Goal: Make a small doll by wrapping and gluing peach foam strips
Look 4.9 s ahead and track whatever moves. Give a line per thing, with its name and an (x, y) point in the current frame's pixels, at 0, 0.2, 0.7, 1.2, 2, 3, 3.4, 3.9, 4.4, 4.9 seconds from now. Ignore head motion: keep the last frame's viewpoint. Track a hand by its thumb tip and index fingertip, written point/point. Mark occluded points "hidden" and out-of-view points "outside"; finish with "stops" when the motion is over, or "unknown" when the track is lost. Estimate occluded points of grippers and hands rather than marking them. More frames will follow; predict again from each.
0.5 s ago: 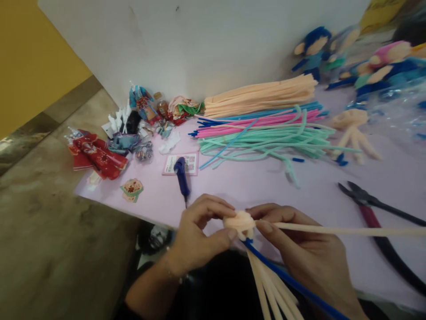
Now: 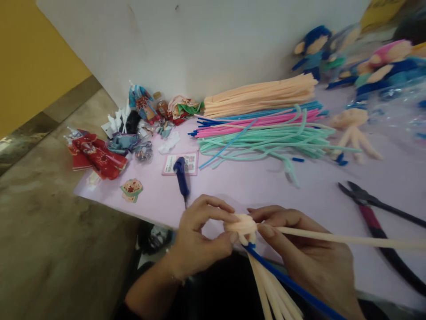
peach pipe-cleaner doll with blue tie: (246, 241) (250, 243) (250, 244) (240, 242) (240, 236) (257, 229) (282, 224) (286, 226) (258, 227) (235, 219)
left hand: (239, 233)/(238, 220) (239, 235)/(242, 226) (242, 240)/(241, 225) (243, 231)/(234, 218) (236, 247)/(231, 214) (190, 196)/(217, 187) (207, 197)/(210, 184) (181, 186)/(192, 200) (231, 219)/(219, 191) (228, 210)/(228, 195)
right hand: (253, 219)/(259, 231) (256, 221)/(260, 232) (259, 221)/(264, 233) (255, 230)/(259, 242) (268, 254)/(268, 265) (252, 227)/(246, 229) (278, 226)/(263, 233) (281, 227)/(264, 236) (250, 229)/(255, 229) (240, 223)/(243, 230)

